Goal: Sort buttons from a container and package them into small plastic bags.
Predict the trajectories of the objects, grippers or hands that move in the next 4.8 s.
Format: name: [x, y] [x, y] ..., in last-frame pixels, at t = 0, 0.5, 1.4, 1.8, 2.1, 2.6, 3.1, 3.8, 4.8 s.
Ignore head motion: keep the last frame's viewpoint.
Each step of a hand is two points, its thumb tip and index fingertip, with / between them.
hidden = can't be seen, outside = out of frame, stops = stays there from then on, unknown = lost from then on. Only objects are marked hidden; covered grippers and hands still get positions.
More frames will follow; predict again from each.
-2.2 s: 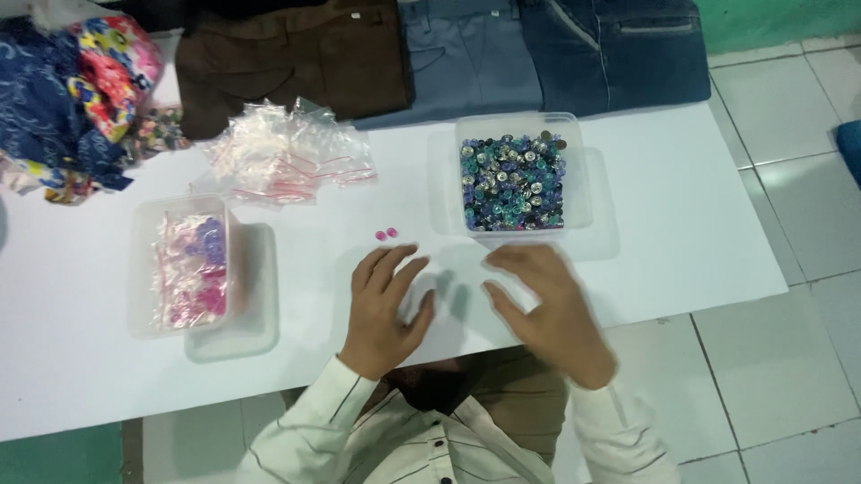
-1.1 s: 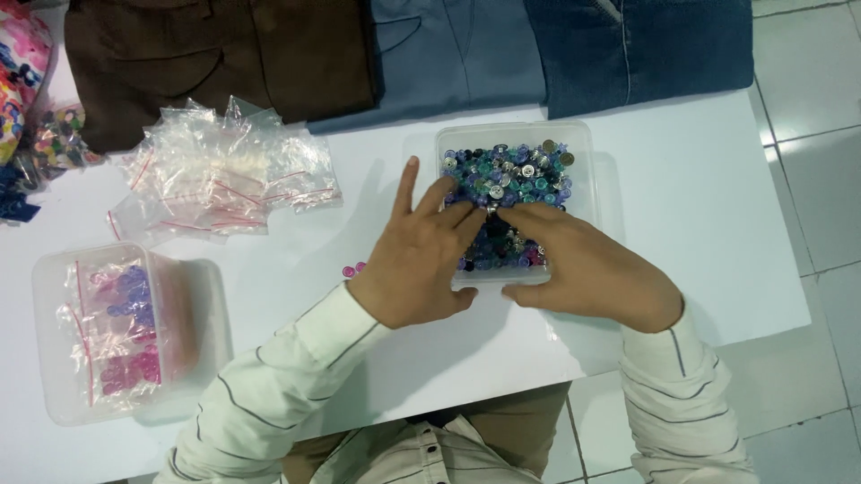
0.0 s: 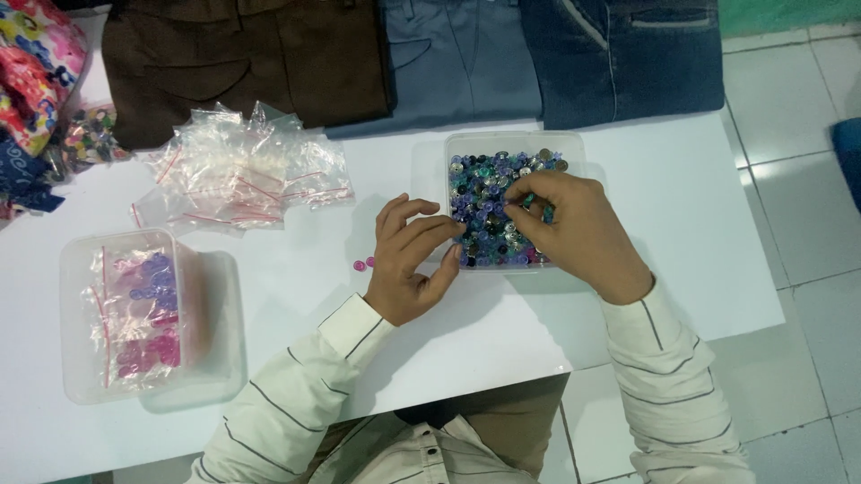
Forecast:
pink button: hidden [462, 237] [457, 248] [459, 245] [459, 241] [459, 244] [457, 243] [460, 249] [454, 254]
right hand: [509, 212]/[507, 203] [467, 241]/[466, 240] [532, 237]/[541, 268] [516, 227]/[481, 229] [527, 241]/[517, 237] [516, 248]/[517, 253] [542, 238]/[535, 241] [516, 254]/[526, 248] [495, 240]/[485, 228]

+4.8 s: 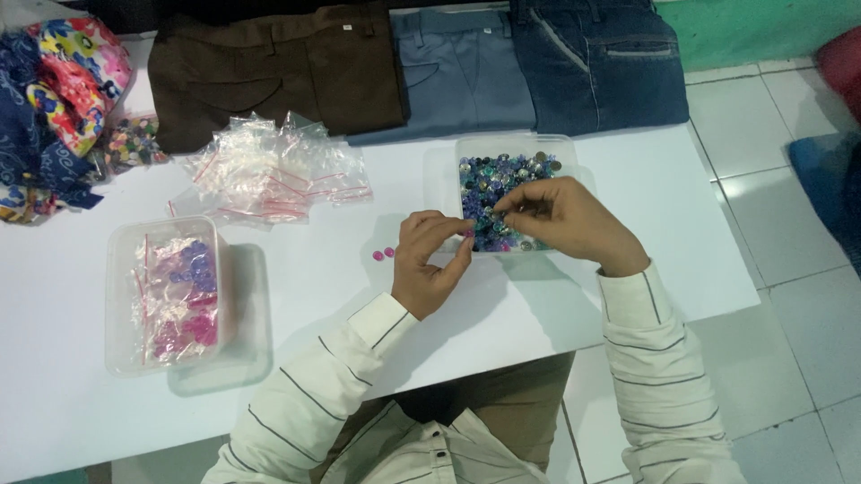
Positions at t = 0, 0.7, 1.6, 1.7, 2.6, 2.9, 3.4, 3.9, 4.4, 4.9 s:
pink button: [468, 233] [467, 232] [556, 250] [542, 252] [395, 273] [361, 281] [379, 275] stops
pink button: [504, 246] hidden [592, 204] [602, 209] [539, 243] [431, 287] [387, 267] stops
left hand: [471, 239]/[475, 227] [467, 233]/[472, 221] [555, 247]/[562, 253] [548, 240]/[540, 252] [396, 278]/[398, 265] [363, 286]/[363, 275] [376, 287]/[376, 273] [376, 294]/[369, 287] [370, 322]/[364, 341] [388, 329]/[380, 339]
right hand: [504, 219]/[494, 211] [504, 242]/[517, 241] [591, 199]/[596, 187] [605, 203]/[609, 190] [545, 243]/[547, 233] [434, 297]/[428, 288] [395, 278]/[390, 274] [422, 309]/[418, 304] [463, 344]/[458, 342] [514, 324]/[511, 317]

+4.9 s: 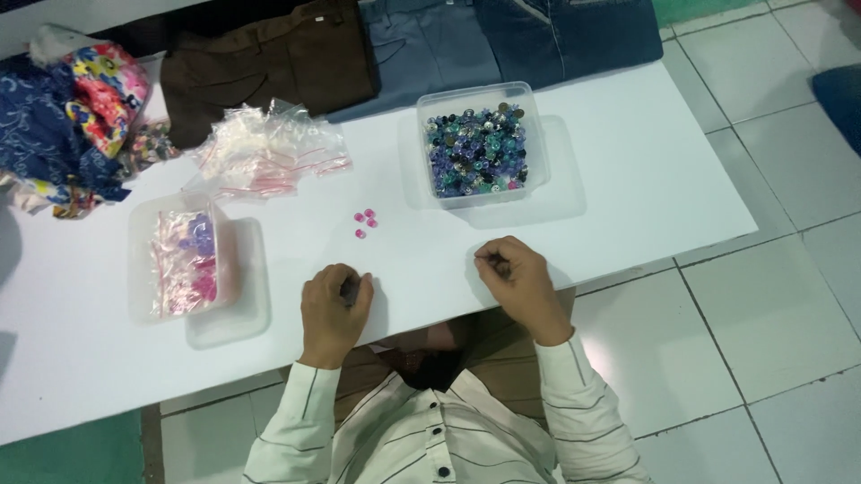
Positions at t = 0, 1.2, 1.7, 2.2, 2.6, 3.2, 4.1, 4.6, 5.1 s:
pink button: [513, 186] hidden [510, 138] [437, 149] [432, 154] [436, 157] [437, 156] [433, 179] [362, 232]
pink button: hidden hidden hidden hidden hidden hidden hidden [475, 162] [396, 208]
left hand: [366, 278]/[359, 288] [506, 181]/[502, 183] [505, 144]/[508, 141] [436, 149]/[437, 140] [432, 152]/[433, 143] [437, 156]/[435, 145] [434, 157]/[433, 147] [431, 180]/[431, 168] [356, 234]/[353, 228]
right hand: [479, 262]/[476, 257] [543, 176]/[536, 168] [540, 177]/[533, 170] [486, 170]/[461, 184] [509, 153]/[501, 165] [487, 170]/[488, 169] [482, 178]/[482, 178] [464, 155]/[465, 153] [382, 209]/[374, 201]

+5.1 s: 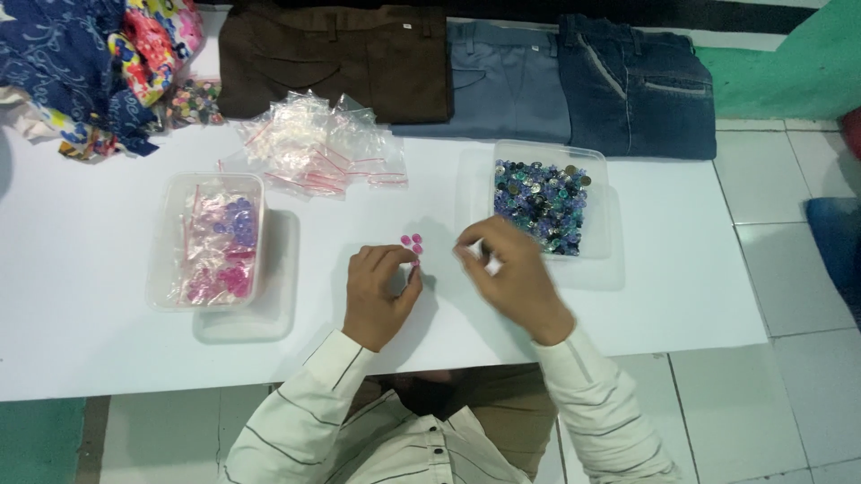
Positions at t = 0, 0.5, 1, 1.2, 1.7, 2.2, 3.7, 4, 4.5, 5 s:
pink button: [457, 247] [416, 260] stops
left hand: [415, 267]/[416, 260] [400, 270]/[402, 258] [406, 272]/[400, 259] [406, 285]/[404, 279] [472, 246]/[492, 234] [474, 224]/[495, 222] [483, 237]/[507, 223] [489, 231]/[508, 228] [489, 237]/[508, 231] [487, 246]/[509, 236]
right hand: [459, 253]/[455, 244] [417, 269]/[413, 265] [429, 270]/[426, 267] [445, 289]/[443, 287] [554, 255]/[536, 244] [546, 230]/[530, 238] [526, 236]/[516, 239] [516, 234]/[521, 241] [534, 220]/[536, 222] [540, 239]/[531, 235]

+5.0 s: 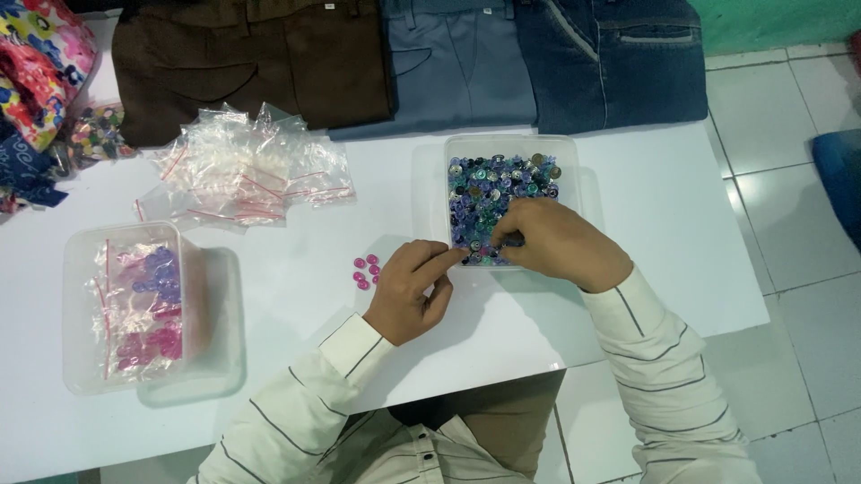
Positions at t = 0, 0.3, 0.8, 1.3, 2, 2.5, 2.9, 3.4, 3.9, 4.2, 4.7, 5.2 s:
pink button: [486, 251] [486, 251] [483, 247] [483, 226] [450, 233] [451, 240] [451, 240] [449, 233] [452, 236] [449, 233] [446, 236] [438, 237]
left hand: [443, 268]/[466, 255] [442, 268]/[466, 256] [443, 264]/[465, 253] [440, 260]/[462, 238] [452, 241]/[458, 222] [450, 243]/[462, 228] [451, 243]/[463, 229] [451, 236]/[460, 221] [455, 242]/[462, 227] [451, 239]/[460, 224] [446, 248]/[455, 231] [437, 255]/[442, 242]
right hand: [505, 250]/[497, 243] [491, 254]/[487, 250] [485, 243]/[488, 239] [491, 222]/[488, 220] [477, 232]/[465, 230] [516, 231]/[500, 233] [485, 211]/[461, 194] [509, 211]/[496, 211] [489, 196]/[481, 193] [469, 203]/[468, 202] [461, 215]/[461, 204] [462, 216]/[460, 209]

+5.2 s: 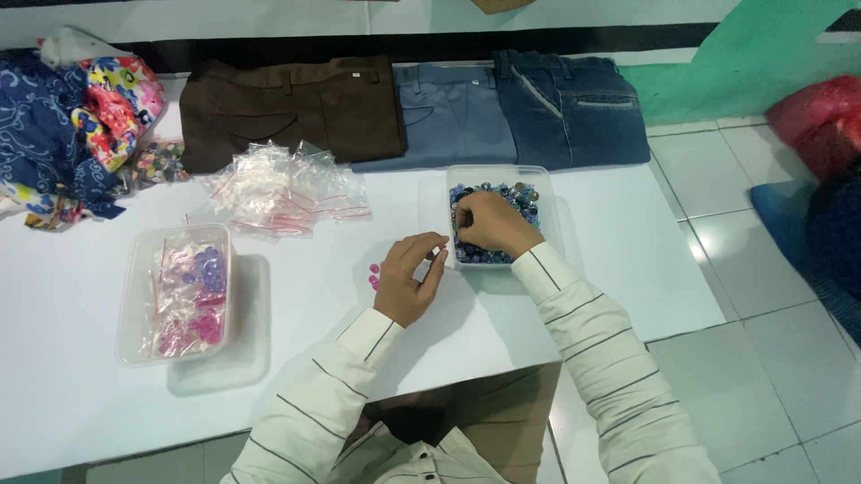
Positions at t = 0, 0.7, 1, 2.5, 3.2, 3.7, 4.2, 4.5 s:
pink button: [443, 246] [442, 251] [443, 248] [433, 239] [370, 291] stops
pink button: hidden hidden hidden [474, 212] [390, 291] [381, 294] stops
left hand: [445, 252]/[449, 241] [445, 254]/[449, 243] [444, 251]/[448, 240] [435, 244]/[438, 231] [370, 297]/[368, 289] [374, 299]/[371, 284] [368, 299]/[364, 290] [364, 297]/[357, 285]
right hand: [461, 232]/[459, 227] [465, 221]/[462, 220] [476, 210]/[471, 214] [477, 216]/[469, 211] [391, 298]/[389, 292] [386, 296]/[384, 292] [391, 289]/[389, 277] [388, 288]/[387, 269]

